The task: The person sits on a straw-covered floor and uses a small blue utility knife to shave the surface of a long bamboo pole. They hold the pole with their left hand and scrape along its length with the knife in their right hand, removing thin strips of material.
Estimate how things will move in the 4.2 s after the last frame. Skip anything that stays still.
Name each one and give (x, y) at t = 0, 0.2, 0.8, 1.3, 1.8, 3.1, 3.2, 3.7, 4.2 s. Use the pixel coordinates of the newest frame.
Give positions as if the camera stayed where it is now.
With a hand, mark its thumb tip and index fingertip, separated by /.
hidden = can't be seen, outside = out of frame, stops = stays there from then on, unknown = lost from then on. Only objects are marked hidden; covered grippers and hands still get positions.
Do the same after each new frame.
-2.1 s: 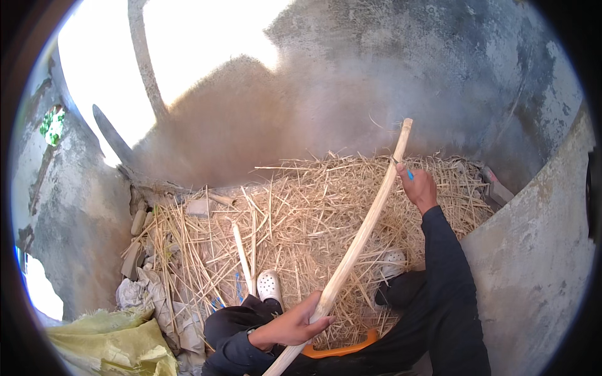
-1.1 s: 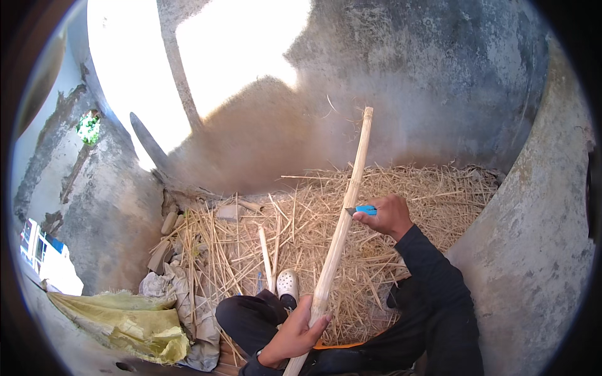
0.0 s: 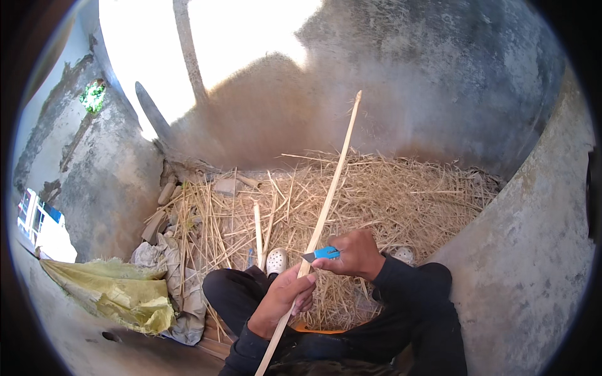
long split bamboo pole: (316, 235) (314, 242) (310, 247) (350, 274) (305, 236) (307, 242) (316, 245) (334, 254) (309, 235)
small blue utility knife: (324, 253) (339, 215) (335, 228) (420, 162) (322, 250) (328, 234) (356, 189) (388, 174) (328, 236)
left hand: (314, 273)/(315, 276) (312, 285)/(315, 284) (305, 308)/(311, 305) (325, 343)/(324, 339) (304, 286)/(306, 281) (306, 303)/(303, 293) (309, 312)/(305, 302) (316, 329)/(314, 319) (303, 298)/(298, 287)
right hand: (313, 266)/(339, 253) (326, 227)/(351, 227) (323, 244)/(347, 236) (415, 150)/(423, 174) (316, 252)/(342, 245) (316, 238)/(337, 236) (345, 190)/(362, 203) (372, 172)/(380, 191) (317, 245)/(345, 237)

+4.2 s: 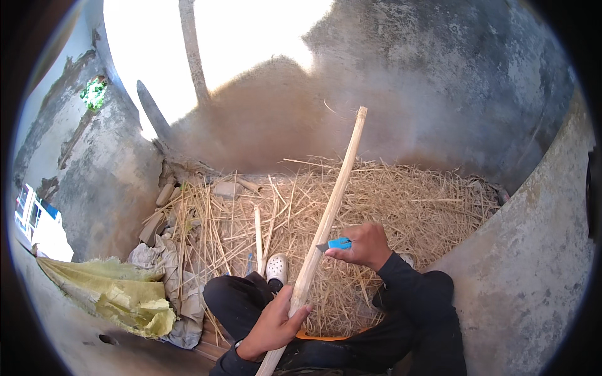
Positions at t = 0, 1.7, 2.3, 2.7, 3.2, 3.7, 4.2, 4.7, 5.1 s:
long split bamboo pole: (318, 244) (330, 240) (327, 237) (330, 247) (343, 261) (323, 244) (323, 245) (326, 242) (328, 253)
small blue utility knife: (337, 244) (357, 216) (353, 218) (370, 194) (402, 180) (341, 237) (341, 239) (354, 213) (372, 196)
left hand: (311, 307)/(305, 296) (322, 307)/(320, 297) (320, 303)/(315, 289) (316, 325)/(310, 312) (323, 332)/(319, 320) (315, 305)/(312, 295) (311, 315)/(308, 304) (311, 307)/(304, 298) (309, 322)/(304, 310)
right hand: (325, 254)/(353, 246) (343, 228)/(361, 229) (349, 212)/(371, 210) (358, 198)/(373, 208) (389, 175)/(400, 196) (329, 247)/(356, 243) (336, 237)/(356, 236) (342, 222)/(363, 217) (360, 199)/(373, 214)

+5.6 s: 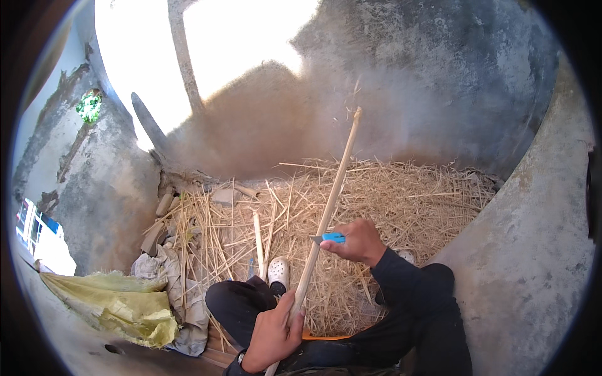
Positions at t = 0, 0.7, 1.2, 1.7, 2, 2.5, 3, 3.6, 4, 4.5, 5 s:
long split bamboo pole: (317, 244) (322, 256) (306, 251) (319, 259) (316, 259) (331, 268) (311, 252) (324, 255) (319, 252) (331, 263) (308, 255)
small blue utility knife: (330, 238) (353, 196) (318, 250) (355, 195) (348, 203) (382, 174) (326, 254) (355, 209) (341, 229) (379, 182) (332, 239)
left hand: (303, 318)/(296, 297) (301, 333)/(299, 310) (297, 314)/(294, 290) (300, 326)/(297, 300) (298, 332)/(296, 305) (301, 348)/(303, 323) (302, 316)/(298, 289) (306, 321)/(300, 294) (304, 316)/(299, 288) (306, 336)/(304, 310) (300, 315)/(300, 291)
right hand: (323, 230)/(340, 230) (342, 199)/(360, 209) (315, 249)/(339, 245) (338, 208)/(358, 220) (341, 201)/(362, 213) (369, 170)/(382, 188) (322, 252)/(346, 246) (336, 221)/(359, 228) (331, 228)/(355, 227) (365, 178)/(380, 196) (329, 244)/(351, 240)

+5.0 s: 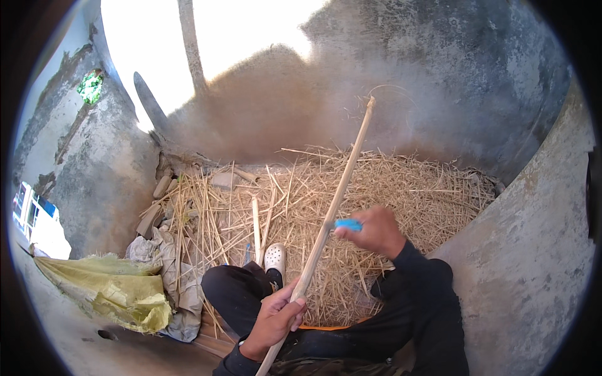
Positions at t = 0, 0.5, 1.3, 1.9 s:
long split bamboo pole: (321, 239) (333, 238) (337, 232) (365, 257)
small blue utility knife: (345, 225) (365, 193) (367, 184) (426, 158)
left hand: (307, 300)/(308, 275) (312, 303)/(312, 277) (312, 307)/(310, 280) (319, 336)/(327, 310)
right hand: (343, 229)/(363, 228) (350, 204)/(369, 213) (357, 189)/(376, 191) (414, 153)/(425, 171)

